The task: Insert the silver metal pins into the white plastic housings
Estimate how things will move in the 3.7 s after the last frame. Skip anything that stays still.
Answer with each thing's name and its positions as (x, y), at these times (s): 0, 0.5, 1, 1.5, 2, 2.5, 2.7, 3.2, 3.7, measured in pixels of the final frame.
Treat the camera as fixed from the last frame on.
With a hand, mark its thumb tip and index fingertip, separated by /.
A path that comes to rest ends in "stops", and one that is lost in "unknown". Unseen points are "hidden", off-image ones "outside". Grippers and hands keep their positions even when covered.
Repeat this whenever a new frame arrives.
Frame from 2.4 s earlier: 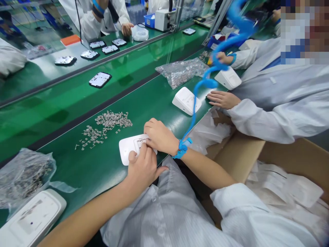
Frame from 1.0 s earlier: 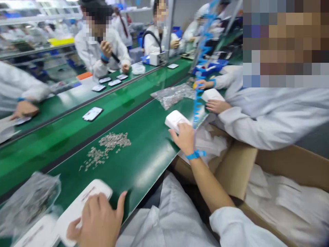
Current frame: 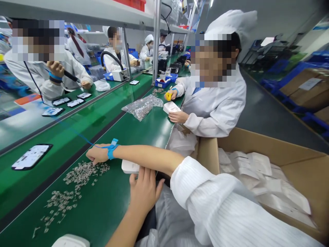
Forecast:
white plastic housing: (134, 165) (130, 167) (131, 167) (128, 169) (128, 169) (128, 169) (128, 170) (132, 167) (132, 168)
left hand: (158, 177)/(154, 169) (157, 176)/(148, 165) (158, 177)/(146, 167) (159, 177)/(146, 166) (158, 176)/(146, 166) (159, 177)/(146, 167) (153, 174)/(146, 169) (127, 159)/(127, 159) (126, 161)/(126, 160)
right hand: (94, 164)/(95, 160) (96, 153)/(95, 154) (105, 146)/(104, 149) (133, 158)/(132, 162) (131, 160)/(133, 160) (131, 162)/(132, 157) (132, 160)/(133, 158) (135, 162)/(131, 164) (137, 162)/(131, 164)

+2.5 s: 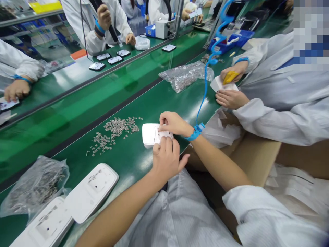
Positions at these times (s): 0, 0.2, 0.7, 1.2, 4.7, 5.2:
left hand: (187, 153)/(174, 139) (181, 149)/(174, 142) (157, 126)/(156, 126) (155, 127)/(156, 127) unknown
right hand: (159, 130)/(162, 126) (162, 128)/(163, 127) (165, 131)/(160, 132) (166, 131)/(159, 132) (170, 115)/(170, 115) (166, 129)/(163, 130)

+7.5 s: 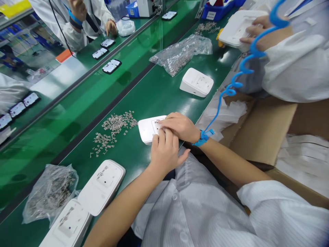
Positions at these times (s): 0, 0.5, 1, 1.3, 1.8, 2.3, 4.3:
white plastic housing: (154, 129) (153, 129) (154, 130) (154, 129) (153, 129) (152, 129) (154, 137)
left hand: (188, 148)/(173, 131) (188, 148)/(172, 133) (187, 146)/(172, 133) (188, 146)/(172, 132) (184, 137)/(166, 124) (184, 138)/(166, 126) (166, 163)/(154, 151)
right hand: (163, 127)/(158, 127) (164, 122)/(160, 124) (163, 120)/(162, 121) (161, 122)/(164, 119) (166, 123)/(161, 124) (167, 123)/(161, 123) unknown

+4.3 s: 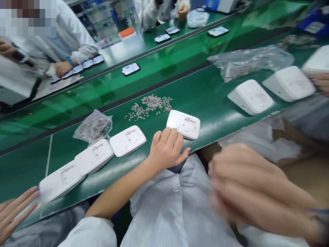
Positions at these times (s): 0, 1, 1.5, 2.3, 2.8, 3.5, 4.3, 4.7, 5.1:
white plastic housing: (127, 140) (127, 140) (129, 164) (58, 181) hidden hidden hidden hidden hidden
white plastic housing: (184, 124) (161, 138) (151, 147) (85, 164) (88, 157) stops
white plastic housing: (95, 156) (95, 156) (81, 182) hidden hidden hidden hidden hidden hidden
white plastic housing: (251, 97) hidden hidden hidden (243, 86) (191, 124) (188, 125) stops
left hand: (186, 147)/(180, 134) (108, 159)/(104, 154) (89, 187)/(90, 191) unknown

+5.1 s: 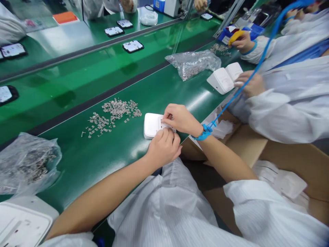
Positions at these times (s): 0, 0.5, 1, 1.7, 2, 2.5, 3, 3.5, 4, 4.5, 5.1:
white plastic housing: (159, 126) (159, 125) (159, 124) (162, 124) (162, 124) (162, 126) (162, 126) (160, 126) (156, 129) (155, 131) (159, 126)
left hand: (179, 145)/(175, 133) (180, 144)/(174, 135) (171, 129)/(164, 125) (171, 128)/(163, 125) (181, 144)/(173, 130) (183, 147)/(174, 136) (182, 147)/(174, 136) (181, 147)/(173, 137) (182, 148)/(171, 138) (182, 148)/(173, 140) (179, 146)/(169, 138)
right hand: (163, 120)/(166, 121) (162, 124)/(167, 117) (169, 127)/(162, 122) (168, 126)/(162, 122) (172, 121)/(168, 117) (169, 122)/(165, 119) (170, 124)/(165, 119) (168, 122)/(165, 116) (128, 118)/(128, 120) (116, 134)/(113, 134) (145, 118)/(145, 118)

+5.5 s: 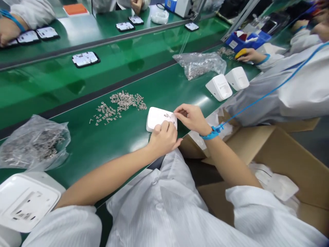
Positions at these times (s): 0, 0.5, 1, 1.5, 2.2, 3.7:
right hand: (175, 114)/(174, 115) (169, 116)/(172, 117) (167, 118)/(174, 115) (175, 118)/(170, 118) (174, 118)/(172, 112) (168, 117)/(169, 114)

